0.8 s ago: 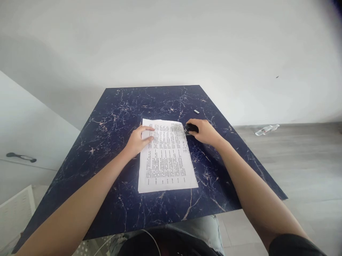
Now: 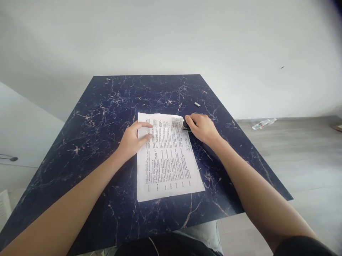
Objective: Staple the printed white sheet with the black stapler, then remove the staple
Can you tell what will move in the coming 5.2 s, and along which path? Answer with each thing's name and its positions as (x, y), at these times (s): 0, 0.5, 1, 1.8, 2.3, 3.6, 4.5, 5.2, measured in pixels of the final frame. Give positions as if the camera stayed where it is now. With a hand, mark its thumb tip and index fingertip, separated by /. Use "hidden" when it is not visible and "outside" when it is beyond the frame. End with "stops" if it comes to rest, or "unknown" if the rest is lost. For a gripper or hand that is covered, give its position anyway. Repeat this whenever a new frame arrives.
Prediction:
black stapler with orange button: (190, 125) (187, 125) (187, 126) (184, 127) (184, 127) (171, 142) (167, 145) (198, 139)
printed white sheet: (167, 154) (168, 154) (167, 154) (167, 154) (167, 154) (168, 156) (168, 154) (197, 146)
left hand: (151, 135)/(152, 128) (151, 135)/(152, 128) (151, 135)/(152, 128) (151, 135)/(152, 128) (151, 135)/(152, 128) (149, 136)/(154, 132) (148, 134)/(151, 130) (141, 129)/(145, 127)
right hand: (186, 117)/(193, 128) (185, 117)/(191, 128) (185, 117)/(190, 129) (182, 120)/(187, 130) (183, 119)/(185, 129) (172, 125)/(174, 139) (174, 148)/(165, 136) (208, 146)/(193, 137)

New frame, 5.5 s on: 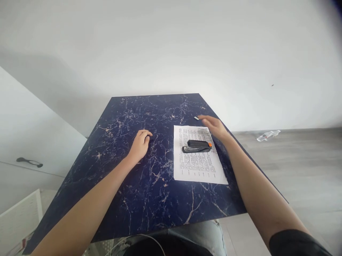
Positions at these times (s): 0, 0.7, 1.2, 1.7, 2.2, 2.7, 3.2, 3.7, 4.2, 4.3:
black stapler with orange button: (197, 146) (197, 146) (182, 151) (131, 153) (125, 153) (125, 153) (125, 153) (153, 149) (164, 147) (164, 147)
printed white sheet: (197, 154) (197, 154) (184, 158) (130, 160) (125, 161) (125, 161) (125, 161) (152, 158) (162, 155) (162, 155)
long silver staple strip: (197, 118) (197, 118) (197, 118) (197, 118) (179, 117) (123, 119) (122, 123) stops
left hand: (147, 136)/(152, 136) (121, 130)/(127, 130) (125, 132)/(130, 133) (93, 130)/(92, 129) (97, 132)/(99, 130) (100, 132)/(107, 130) (100, 133)/(107, 130) (102, 133)/(108, 129) (137, 131)/(144, 133) (133, 129)/(143, 132)
right hand: (201, 124)/(195, 121) (177, 133)/(173, 122) (170, 146)/(160, 137) (124, 147)/(119, 139) (176, 119)/(178, 115) (126, 120)/(125, 121) (117, 142)/(118, 139) (154, 158)/(150, 150) (173, 143)/(168, 141) (172, 145)/(168, 143)

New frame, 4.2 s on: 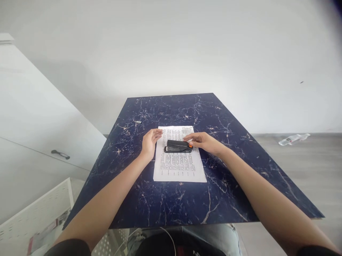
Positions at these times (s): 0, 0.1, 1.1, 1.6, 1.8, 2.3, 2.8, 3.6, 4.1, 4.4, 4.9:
black stapler with orange button: (178, 146) (179, 146) (175, 139) (183, 138) (180, 143) (175, 144) (180, 144) stops
long silver staple strip: (138, 122) (138, 122) (138, 122) (138, 122) (138, 122) (138, 122) (138, 122) (142, 124) (147, 128) (164, 142) (165, 142)
short silver staple strip: hidden hidden hidden hidden hidden hidden (188, 132) (210, 125) (210, 122) stops
left hand: (154, 129)/(161, 131) (151, 128)/(160, 131) (160, 129)/(165, 130) (155, 128)/(153, 127) (157, 129)/(154, 127) (175, 145)/(174, 139) (167, 138)/(165, 133) (143, 128)/(146, 126) (147, 131)/(151, 127) (164, 144)/(165, 137) (165, 145)/(167, 141)
right hand: (189, 142)/(184, 140) (188, 144)/(184, 142) (184, 145)/(173, 145) (183, 143)/(182, 138) (181, 148)/(180, 139) (179, 146)/(170, 141) (192, 135)/(186, 130) (209, 124)/(211, 125) (209, 126)/(210, 118) (209, 126)/(209, 121) (210, 126)/(210, 122)

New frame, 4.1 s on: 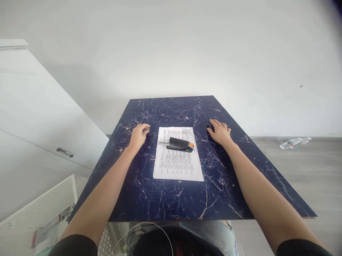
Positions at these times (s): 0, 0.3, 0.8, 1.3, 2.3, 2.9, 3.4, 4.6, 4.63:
black stapler with orange button: (180, 145) (180, 145) (180, 145) (181, 145) (178, 145) (209, 132) (206, 138) (199, 140) (198, 139)
printed white sheet: (177, 154) (177, 154) (177, 154) (177, 154) (177, 154) (172, 160) (173, 156) (176, 157) (176, 157)
long silver staple strip: (149, 129) (164, 142) (165, 142) hidden hidden hidden hidden hidden hidden
left hand: (149, 131)/(152, 128) (164, 144)/(165, 137) (165, 145)/(167, 141) (161, 146)/(165, 142) (167, 139)/(164, 137) (158, 144)/(164, 139) (160, 139)/(162, 135) stops
right hand: (208, 128)/(210, 120) (208, 128)/(209, 124) (209, 128)/(209, 124) (205, 127)/(205, 121) (177, 149)/(173, 139) (206, 133)/(202, 127) (204, 140)/(198, 137) (196, 132)/(198, 141) (196, 132)/(198, 141)

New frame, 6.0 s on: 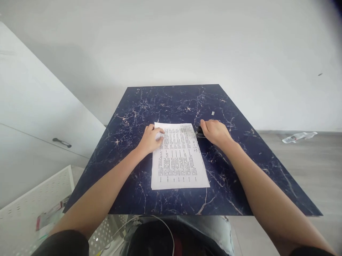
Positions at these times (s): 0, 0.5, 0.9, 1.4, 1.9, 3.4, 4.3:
black stapler with orange button: (203, 132) (175, 142) (166, 147) (213, 144) (223, 148) (133, 144) (133, 145)
printed white sheet: (177, 155) (176, 155) (176, 155) (222, 155) (229, 157) (140, 152) (140, 154)
left hand: (161, 137)/(164, 133) (149, 125)/(152, 127) (147, 125)/(150, 127) (148, 126)/(151, 126) (147, 123)/(151, 126) (111, 124)/(111, 128) (112, 124)/(111, 128)
right hand: (202, 121)/(205, 133) (174, 128)/(177, 141) (162, 156)/(159, 146) (211, 152)/(204, 141) (210, 128)/(206, 116) (125, 127)/(130, 116) (139, 137)/(135, 129)

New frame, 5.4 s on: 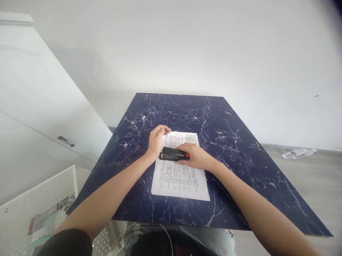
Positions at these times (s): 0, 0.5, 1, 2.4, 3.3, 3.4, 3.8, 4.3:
black stapler with orange button: (174, 154) (180, 146) (180, 147) (190, 137) (183, 148) (183, 148) (182, 148) (180, 149)
left hand: (165, 128)/(170, 131) (167, 130)/(172, 134) (159, 125)/(167, 131) (160, 125)/(162, 125) (181, 152)/(176, 154) (181, 153)/(178, 154) (183, 154)/(178, 157) (142, 120)/(142, 124)
right hand: (178, 162)/(175, 154) (184, 151)/(182, 144) (189, 142)/(185, 143) (191, 141)/(191, 136) (182, 155)/(178, 150) (182, 155)/(179, 152) (186, 157)/(179, 154) (211, 131)/(211, 131)

